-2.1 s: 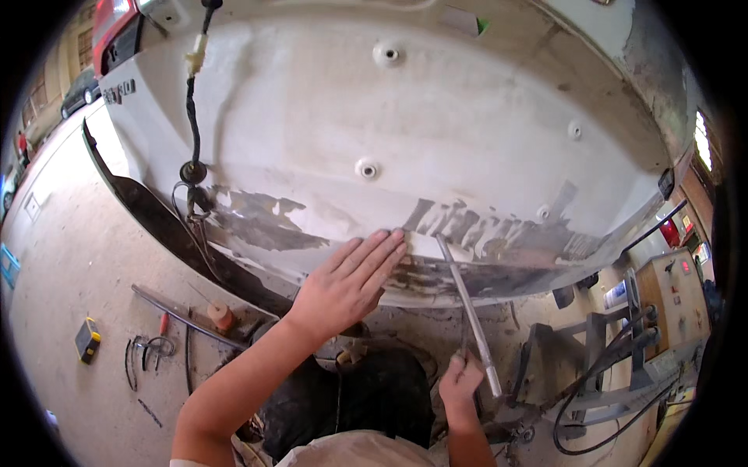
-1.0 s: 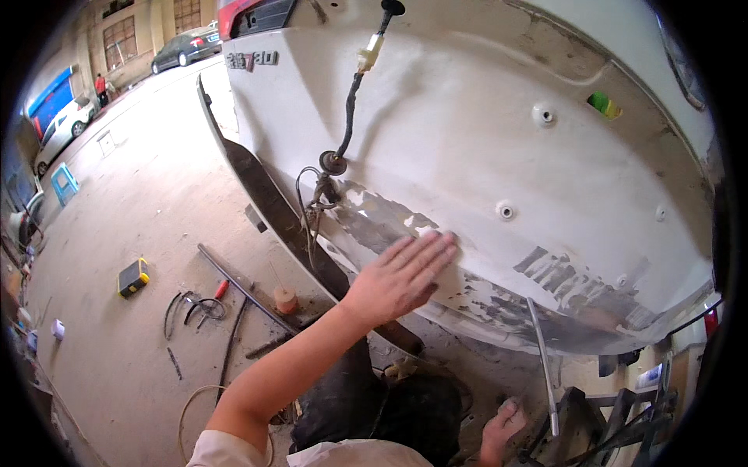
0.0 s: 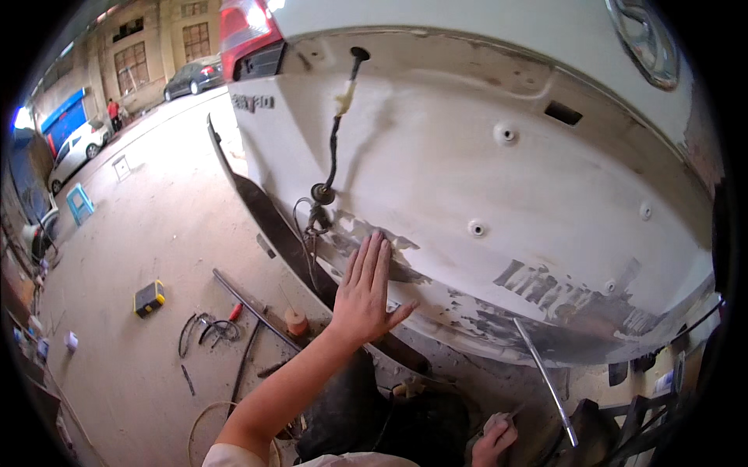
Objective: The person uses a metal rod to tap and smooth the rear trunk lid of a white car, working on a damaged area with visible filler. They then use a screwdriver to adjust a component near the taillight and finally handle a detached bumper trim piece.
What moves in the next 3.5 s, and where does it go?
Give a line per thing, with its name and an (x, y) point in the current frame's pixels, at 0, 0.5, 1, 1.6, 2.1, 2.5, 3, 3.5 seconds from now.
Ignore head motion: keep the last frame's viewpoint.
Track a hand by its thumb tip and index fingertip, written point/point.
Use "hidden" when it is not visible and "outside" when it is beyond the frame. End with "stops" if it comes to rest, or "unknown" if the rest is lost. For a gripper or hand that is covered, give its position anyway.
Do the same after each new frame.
T-shaped metal tapping hammer: (546, 376) (518, 290) (469, 254) (554, 298) (491, 265) (535, 306) (478, 261) (468, 263)
left hand: (414, 301)/(381, 242) (421, 311)/(383, 261) (416, 319)/(386, 268) stops
right hand: (501, 418)/(491, 427) (497, 380)/(491, 390) (479, 348)/(489, 355) (505, 355)/(511, 346) (500, 348)/(509, 329) (495, 353)/(504, 340) (494, 344)/(505, 333) (493, 346)/(500, 334)

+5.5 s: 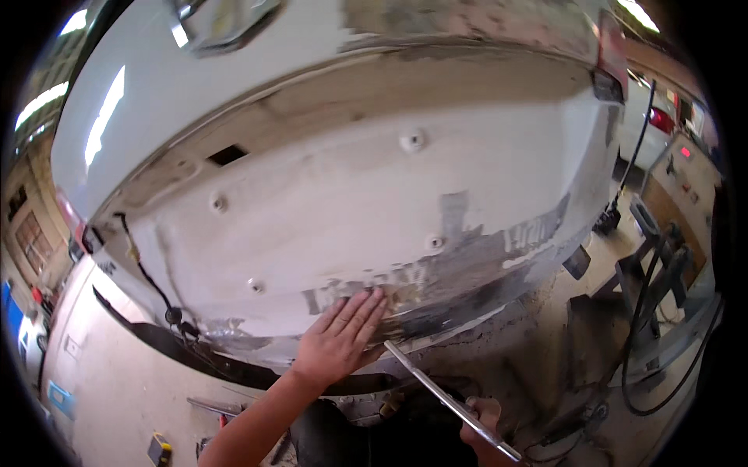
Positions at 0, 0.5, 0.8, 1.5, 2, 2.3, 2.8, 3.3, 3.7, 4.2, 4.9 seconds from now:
T-shaped metal tapping hammer: (451, 404) (549, 366) (571, 353) (562, 336) (555, 327) (558, 323) (544, 292) (543, 301) (579, 301) (656, 166) (521, 281)
left hand: (383, 345)/(384, 298) (519, 297)/(543, 241) (494, 307)/(515, 252) (543, 273)/(560, 221) (458, 318)/(478, 265) (459, 316)/(484, 261) (473, 307)/(489, 255) (430, 333)/(439, 280) (421, 341)/(417, 295) (422, 336)/(430, 292) (441, 329)/(432, 288)
right hand: (468, 411)/(468, 410) (503, 405)/(495, 410) (515, 404)/(516, 402) (522, 395)/(517, 394) (533, 392)/(523, 407) (539, 397)/(522, 408) (526, 385)/(509, 393) (513, 382)/(497, 386) (523, 380)/(510, 381) (563, 322)/(543, 337) (527, 358)/(528, 365)

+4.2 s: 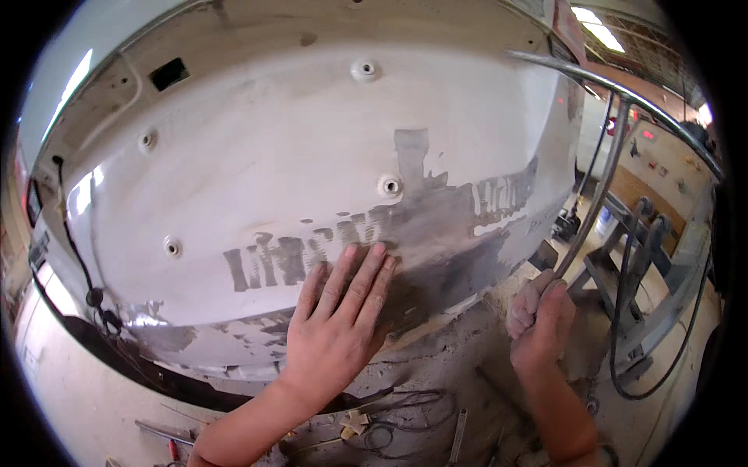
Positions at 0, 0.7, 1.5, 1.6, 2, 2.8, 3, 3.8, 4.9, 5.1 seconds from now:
T-shaped metal tapping hammer: (626, 97) (494, 262) (466, 264) (470, 265) (527, 291) (463, 270) (546, 309) (452, 257) (529, 225) (521, 221)
left hand: (382, 329)/(389, 265) (405, 318)/(392, 260) (389, 329)/(375, 278) (389, 331)/(375, 279) (390, 333)/(376, 280) (390, 333)/(373, 276) (390, 334)/(372, 274) (390, 335)/(368, 275) (406, 324)/(390, 259) (433, 312)/(426, 247)
right hand: (558, 287)/(534, 315) (513, 349)/(513, 361) (505, 351)/(504, 354) (508, 353)/(507, 357) (513, 355)/(511, 359) (506, 349)/(504, 349) (510, 354)/(507, 354) (504, 345)/(503, 349) (528, 337)/(523, 346) (528, 337)/(521, 347)

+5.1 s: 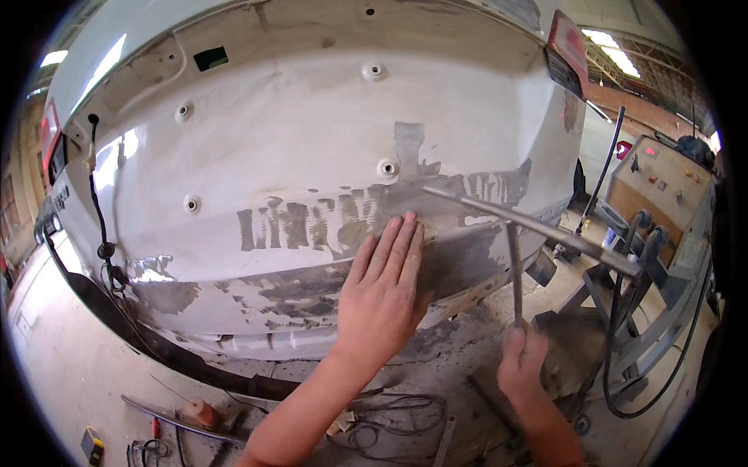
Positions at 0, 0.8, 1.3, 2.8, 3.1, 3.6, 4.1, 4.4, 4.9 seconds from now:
T-shaped metal tapping hammer: (511, 217) (463, 242) (529, 302) (434, 245) (453, 248) (513, 273) (460, 230) (461, 231) (512, 279)
left hand: (421, 295)/(417, 229) (358, 317)/(335, 250) unknown
right hand: (515, 328)/(508, 341) (504, 336)/(502, 340) (506, 341)/(507, 339) (478, 333)/(481, 337) (492, 333)/(492, 337) (502, 335)/(502, 328) (500, 325)/(503, 336) (503, 322)/(505, 336) (508, 330)/(507, 335)

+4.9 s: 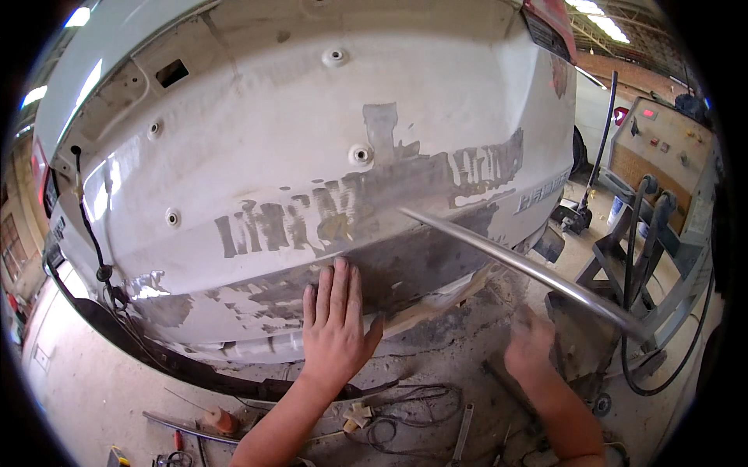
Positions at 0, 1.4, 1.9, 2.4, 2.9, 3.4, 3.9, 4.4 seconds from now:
T-shaped metal tapping hammer: (514, 260) (553, 274) (447, 229) (454, 226) (538, 189) (487, 198) (448, 235) (481, 249)
left hand: (377, 320)/(349, 270) (396, 323)/(388, 272) (398, 325)/(387, 272) (400, 325)/(389, 273) (418, 273)/(407, 207) (421, 277)/(410, 217) (381, 304)/(345, 263) (383, 308)/(352, 271)
right hand: (514, 315)/(514, 320) (510, 320)/(515, 328) (504, 315)/(512, 323) (511, 315)/(513, 317) (535, 303)/(532, 316) (521, 308)/(522, 324) (507, 318)/(510, 330) (509, 313)/(515, 326)

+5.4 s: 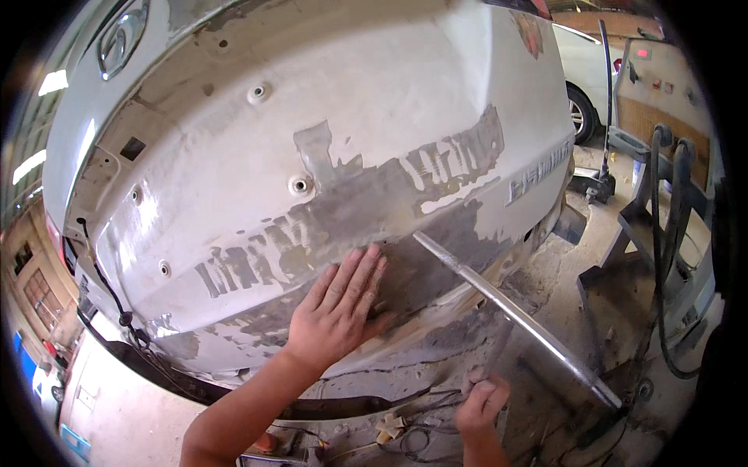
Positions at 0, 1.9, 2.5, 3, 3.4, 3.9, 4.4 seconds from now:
T-shaped metal tapping hammer: (510, 308) (601, 293) (600, 280) (571, 292) (511, 313) (492, 326) (494, 333)
left hand: (388, 314)/(379, 257) (488, 281)/(508, 228) (465, 303)/(490, 250) (468, 303)/(486, 252) (448, 314)/(466, 262) (452, 308)/(474, 259) (419, 328)/(425, 287)
right hand: (487, 378)/(469, 386) (546, 345)/(512, 359) (543, 337)/(514, 354) (516, 354)/(482, 371) (464, 378)/(441, 395) (455, 377)/(433, 397) (459, 375)/(438, 395)

